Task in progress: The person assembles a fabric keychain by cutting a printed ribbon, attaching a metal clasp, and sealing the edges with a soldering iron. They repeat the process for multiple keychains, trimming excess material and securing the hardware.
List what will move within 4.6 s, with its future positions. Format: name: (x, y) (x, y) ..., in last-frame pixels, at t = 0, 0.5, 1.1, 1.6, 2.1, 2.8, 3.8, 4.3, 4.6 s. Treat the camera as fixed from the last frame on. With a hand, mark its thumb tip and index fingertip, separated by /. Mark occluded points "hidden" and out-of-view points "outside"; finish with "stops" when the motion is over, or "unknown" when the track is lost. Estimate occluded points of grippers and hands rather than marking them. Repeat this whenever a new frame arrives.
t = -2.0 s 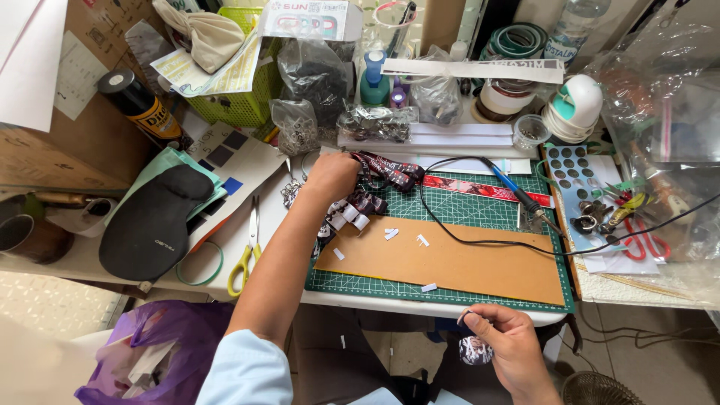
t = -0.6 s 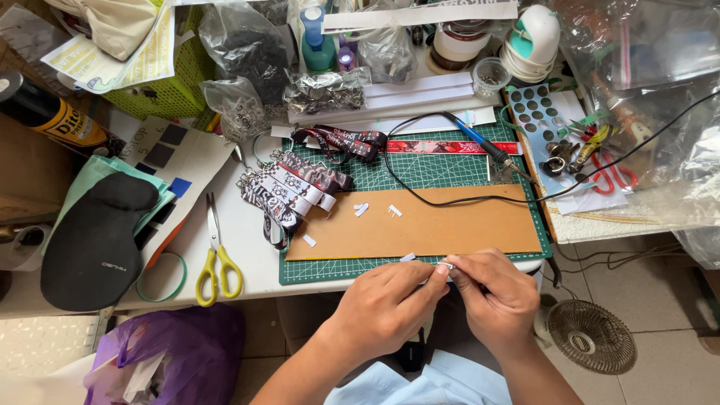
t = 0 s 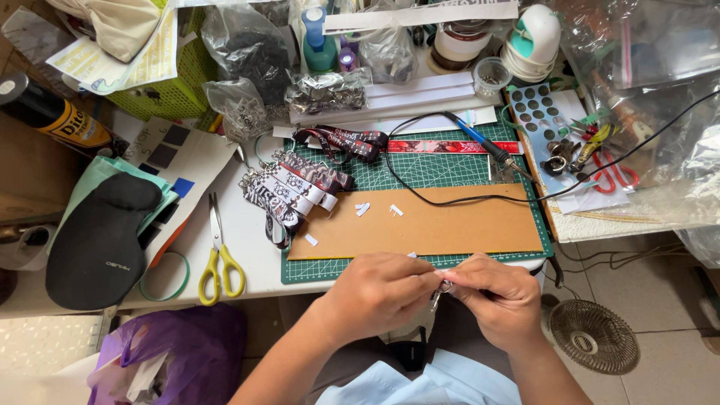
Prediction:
black printed ribbon keychain with metal clasp: (443, 288) (449, 281) (443, 303) (459, 298) (459, 299) (456, 299) (463, 287) (466, 286) (459, 286)
left hand: (427, 292)/(434, 278) (435, 276)/(435, 273) (426, 295)/(430, 291) (437, 292)/(443, 293) (441, 296)/(444, 292) (440, 290)/(435, 276) (438, 277)/(444, 259) (441, 291)/(452, 276) (442, 294)/(451, 279)
right hand: (447, 287)/(445, 276) (449, 290)/(444, 270) (458, 309)/(443, 293) (458, 296)/(451, 286) (459, 297)/(456, 289) (454, 293)/(448, 284) (449, 305)/(460, 267) (452, 291)/(456, 279) (456, 292)/(458, 280)

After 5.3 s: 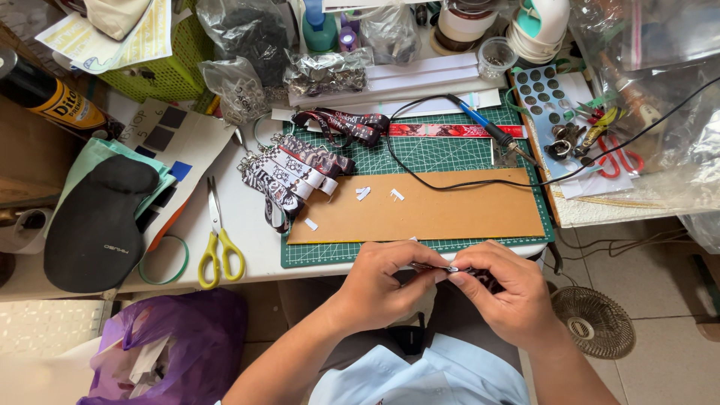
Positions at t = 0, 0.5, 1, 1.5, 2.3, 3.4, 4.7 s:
black printed ribbon keychain with metal clasp: (464, 272) (469, 279) (454, 270) (444, 249) (452, 224) (438, 231) (443, 234)
left hand: (439, 275)/(443, 265) (443, 281)/(445, 270) (436, 262)/(442, 227) (438, 256)/(436, 227) (459, 229)/(449, 198) (440, 223)/(444, 217) (433, 246)/(436, 237)
right hand: (451, 276)/(456, 264) (455, 278)/(459, 270) (460, 254)/(453, 246) (453, 252)/(459, 241) (467, 226)/(462, 222) (460, 247)/(445, 231) (469, 253)/(451, 242)

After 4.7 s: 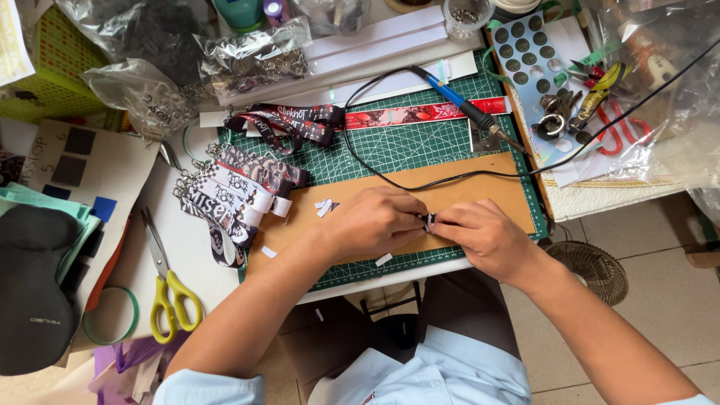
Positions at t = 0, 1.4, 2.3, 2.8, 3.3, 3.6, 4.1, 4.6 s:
black printed ribbon keychain with metal clasp: (425, 222) (417, 224) (415, 226) (396, 221) (394, 220) (393, 220) (385, 212) (390, 214)
left hand: (415, 237)/(417, 227) (422, 248)/(428, 233) (423, 247)/(421, 235) (425, 238)/(422, 229) (421, 237)/(417, 234) (422, 232)/(418, 232) (341, 224)/(353, 190) (358, 227)/(369, 180)

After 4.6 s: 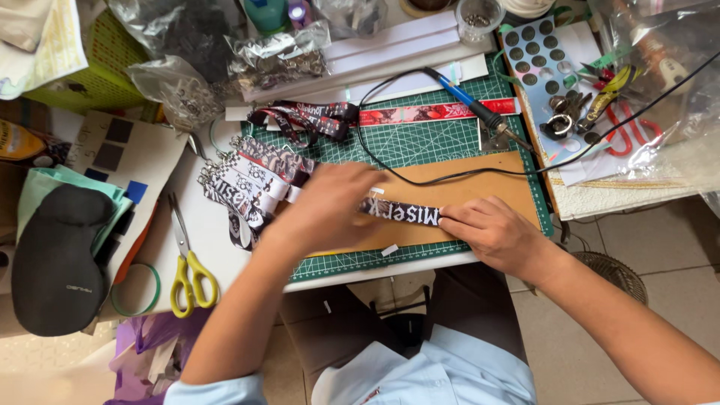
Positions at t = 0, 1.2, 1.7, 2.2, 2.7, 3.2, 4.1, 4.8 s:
black printed ribbon keychain with metal clasp: (402, 213) (404, 219) (415, 215) (405, 212) (384, 210) (406, 217) (415, 219) hidden
blue and black soldering iron: (477, 108) (477, 108) (477, 108) (470, 104) (407, 112) (377, 196) (380, 195) (450, 197)
left hand: (371, 223)/(383, 178) (430, 238)/(430, 229) (420, 234)/(422, 225) (477, 95)/(461, 125) (404, 118)/(406, 116) (388, 206)/(391, 198) (404, 213)/(402, 205) (445, 219)/(424, 211)

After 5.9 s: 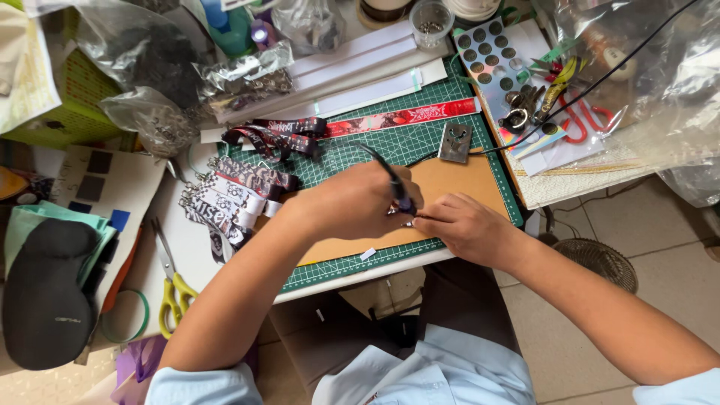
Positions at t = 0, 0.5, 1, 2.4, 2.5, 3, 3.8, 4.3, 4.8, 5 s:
black printed ribbon keychain with metal clasp: (398, 213) (365, 211) (383, 214) (389, 196) (387, 196) (399, 220) (423, 252) (430, 249) (428, 258) (430, 249)
blue and black soldering iron: (403, 199) (377, 92) (435, 99) (445, 98) stops
left hand: (411, 222)/(415, 207) (381, 68)/(376, 102) (457, 86)/(417, 124) (412, 202)/(424, 160) (410, 205)/(424, 153) (412, 242)/(412, 249) (430, 234)/(403, 144) (428, 231)/(399, 164) (430, 241)/(405, 170) (431, 235)/(404, 180)
right hand: (439, 231)/(417, 226) (435, 230)/(414, 221) (426, 232)/(411, 222) (435, 203)/(425, 188) (436, 205)/(429, 194) (449, 218)/(422, 207) (474, 204)/(471, 180) (460, 227)/(453, 217) (464, 227)/(453, 228) (464, 228)/(453, 217)

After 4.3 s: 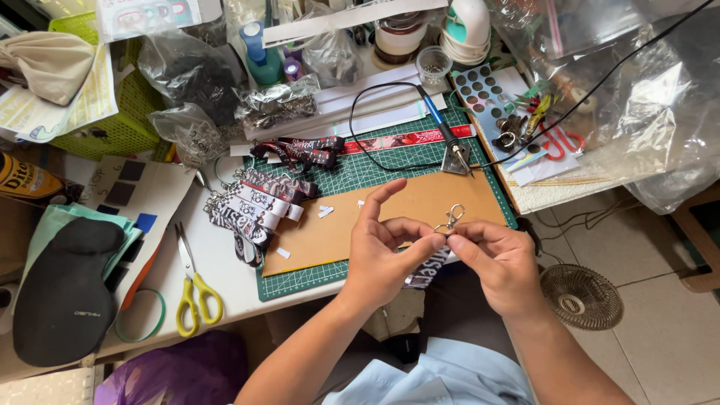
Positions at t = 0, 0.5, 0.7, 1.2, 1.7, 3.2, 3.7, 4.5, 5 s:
black printed ribbon keychain with metal clasp: (432, 259) (431, 266) (432, 260) (438, 265) (460, 268) (467, 271) (466, 273) (467, 261) (457, 249)
blue and black soldering iron: (443, 127) (443, 127) (443, 127) (443, 127) (443, 127) (429, 245) (439, 255) (434, 206) (434, 208)
left hand: (432, 239)/(404, 183) (433, 248)/(409, 188) (434, 244)/(409, 197) (444, 243)/(420, 211) (469, 244)/(460, 218) (427, 258)/(420, 251) (437, 269)/(432, 257) (447, 236)/(435, 221) (459, 238)/(442, 215)
right hand: (458, 240)/(452, 233) (461, 239)/(452, 241) (462, 242)/(451, 232) (461, 246)/(454, 238) (480, 251)/(482, 244) (485, 258)/(486, 252) (484, 259)/(487, 254) (483, 254)/(485, 246) (468, 247)/(470, 234)

